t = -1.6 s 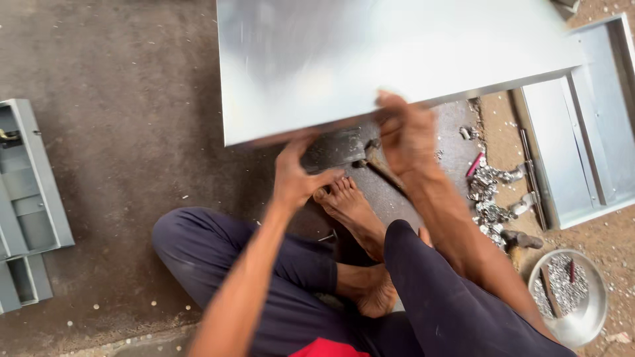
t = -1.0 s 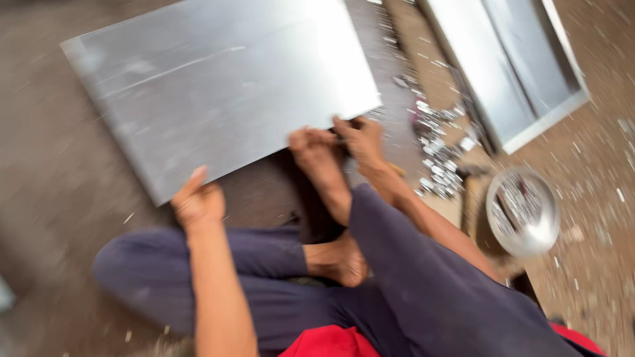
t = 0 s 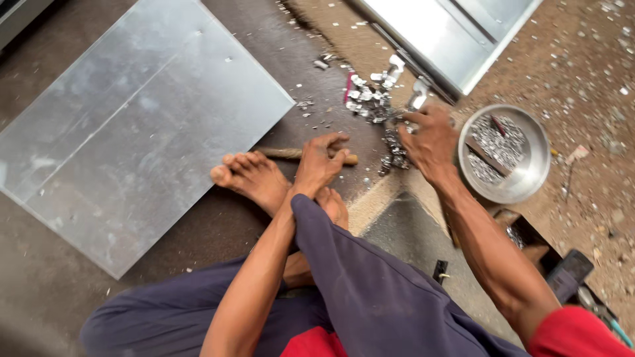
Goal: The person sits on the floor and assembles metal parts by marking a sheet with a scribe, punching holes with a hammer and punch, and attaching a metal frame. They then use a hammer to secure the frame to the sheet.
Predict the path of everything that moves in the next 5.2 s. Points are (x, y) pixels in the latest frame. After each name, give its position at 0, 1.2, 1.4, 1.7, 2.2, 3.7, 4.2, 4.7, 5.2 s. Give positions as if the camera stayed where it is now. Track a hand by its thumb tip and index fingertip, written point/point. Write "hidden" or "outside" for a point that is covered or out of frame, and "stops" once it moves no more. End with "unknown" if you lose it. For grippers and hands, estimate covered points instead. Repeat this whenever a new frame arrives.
small wooden-handled hammer: (298, 155) (290, 163) (317, 144) (365, 136) (359, 160) (370, 186) stops
steel sliding bolt with hasp: (399, 58) (399, 58) (399, 58) (399, 58) (399, 58) (398, 53) (407, 45) (239, 112) (238, 113)
left hand: (348, 150)/(347, 133) (299, 158)/(292, 149) (294, 160)/(287, 146) (289, 159)/(291, 151) (303, 138)/(295, 137) (218, 123)/(210, 120) (162, 153)/(149, 144) (174, 164)/(171, 159) (180, 157)/(181, 156)
right hand: (394, 126)/(398, 122) (317, 165)/(316, 149) (346, 153)/(347, 140) (387, 156)/(388, 146) (371, 186)/(370, 172) (386, 68)/(403, 81) (255, 164)/(244, 155) (250, 134)/(247, 128) (257, 137)/(253, 134)

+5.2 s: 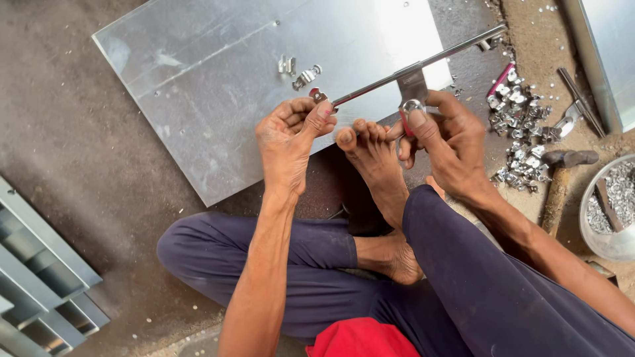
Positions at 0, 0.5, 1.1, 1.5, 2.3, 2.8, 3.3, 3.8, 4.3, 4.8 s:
steel sliding bolt with hasp: (411, 79) (443, 70) (376, 149) (366, 162) (350, 67) (317, 118) (314, 116) (315, 121) (314, 121) (317, 114)
pink marking pen: (501, 79) (501, 79) (501, 79) (501, 79) (501, 79) (501, 79) (501, 79) (501, 79) (506, 77) (425, 76)
small steel saddle clamp: (323, 100) (347, 100) (376, 164) (361, 178) (356, 40) (309, 103) (304, 104) (299, 79) (294, 76) (294, 76)
small steel saddle clamp: (307, 76) (307, 76) (308, 79) (335, 103) (321, 71) (311, 138) stops
small steel latch staple: (287, 65) (287, 65) (287, 65) (287, 65) (345, 104) (347, 118) (340, 113) stops
left hand: (327, 108)/(321, 105) (349, 107)/(343, 104) (300, 80)/(310, 71) (325, 99)/(338, 105) (338, 111)/(334, 98) (309, 151)/(300, 138) (306, 141)/(302, 132) (296, 81)/(278, 71) (288, 112)/(257, 77) (322, 129)/(286, 56)
right hand: (418, 114)/(409, 107) (443, 104)/(430, 106) (404, 136)/(396, 145) (383, 147)/(380, 157) (368, 91)/(355, 85) (344, 110)/(332, 98) (354, 117)/(328, 103) (350, 124)/(325, 106) (517, 78)/(526, 71) (421, 83)/(424, 70)

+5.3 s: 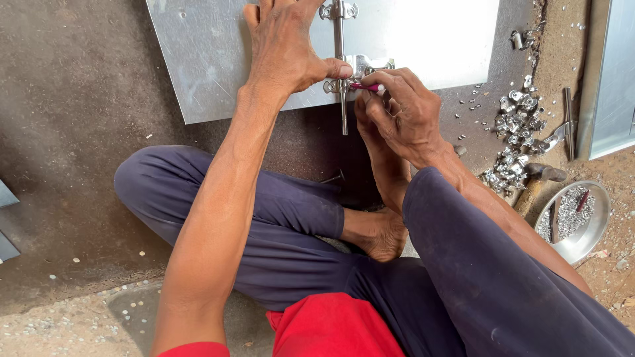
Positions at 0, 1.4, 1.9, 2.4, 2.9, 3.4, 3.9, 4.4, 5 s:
steel sliding bolt with hasp: (347, 65) (345, 65) (345, 64) (346, 66) (332, 65) (338, 66) (338, 66) (322, 67) (324, 130)
pink marking pen: (367, 87) (364, 4) (342, 3) (408, 77) (423, 59) (398, 84) (396, 64) (431, 120) (423, 126)
small steel saddle clamp: (338, 11) (338, 11) (338, 11) (338, 11) (338, 11) (338, 11) (338, 11) (328, 26) (337, 129)
small steel latch staple: (375, 70) (375, 70) (375, 70) (375, 70) (375, 70) (379, 69) (381, 70) (378, 68) (450, 103)
left hand: (350, 75)/outside (348, 74)/outside (347, 73)/outside (346, 74)/outside (335, 55)/(325, 44) (373, 87)/(374, 64) (371, 84)/(374, 65) (333, 76)/(337, 27) (328, 139)/(326, 111)
right hand: (371, 94)/(368, 79) (370, 3)/outside (340, 12)/(338, 0) (417, 74)/(403, 70) (408, 68)/(405, 58) (398, 95)/(396, 80) (393, 70)/(394, 61) (427, 126)/(441, 103) (446, 106)/(457, 96)

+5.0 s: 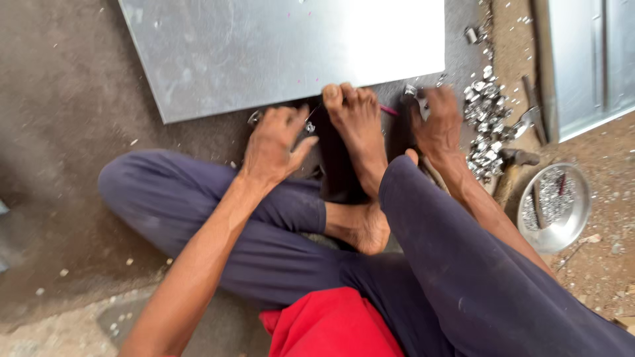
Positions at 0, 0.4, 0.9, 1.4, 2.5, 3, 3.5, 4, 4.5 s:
flat galvanized metal panel: (288, 42) (299, 29) (296, 39) (305, 47) (305, 76) stops
small wooden-handled hammer: (437, 178) (437, 178) (437, 178) (437, 178) (450, 173) (462, 126) (397, 112) (472, 109) (403, 106)
steel sliding bolt with hasp: (296, 124) (304, 148) (304, 148) (304, 148) (304, 148) (304, 148) (304, 148) hidden hidden
round steel punch: hidden hidden hidden hidden (289, 75) (308, 78) (287, 59) (323, 70) (318, 61)
left hand: (304, 136)/(299, 110) (221, 57)/(244, 68) (248, 95)/(252, 93) (247, 96)/(257, 97) (304, 85)/(304, 80) (312, 87)/(307, 65) (304, 72)/(304, 55) (329, 82)/(328, 64) (324, 67)/(324, 53)
right hand: (413, 100)/(423, 90) (473, 24)/(468, 48) (427, 38)/(422, 44) (433, 37)/(434, 54) (331, 125)/(321, 111) (453, 172)/(449, 138) (426, 157)/(424, 138) (460, 150)/(456, 131) (425, 151)/(425, 127)

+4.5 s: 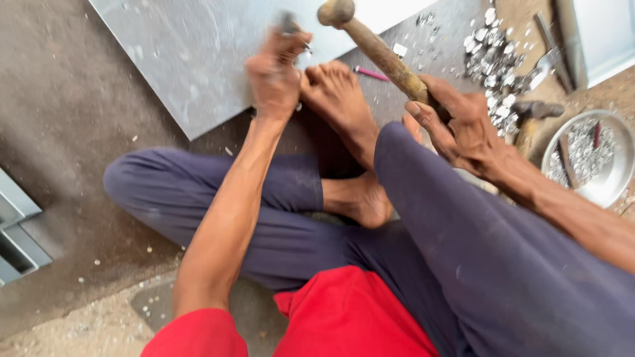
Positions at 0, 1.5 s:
small wooden-handled hammer: (389, 64) (469, 59)
round steel punch: (292, 30) (325, 16)
left hand: (298, 35)/(296, 20) (332, 32)/(329, 4)
right hand: (416, 110)/(414, 84) (458, 102)/(456, 92)

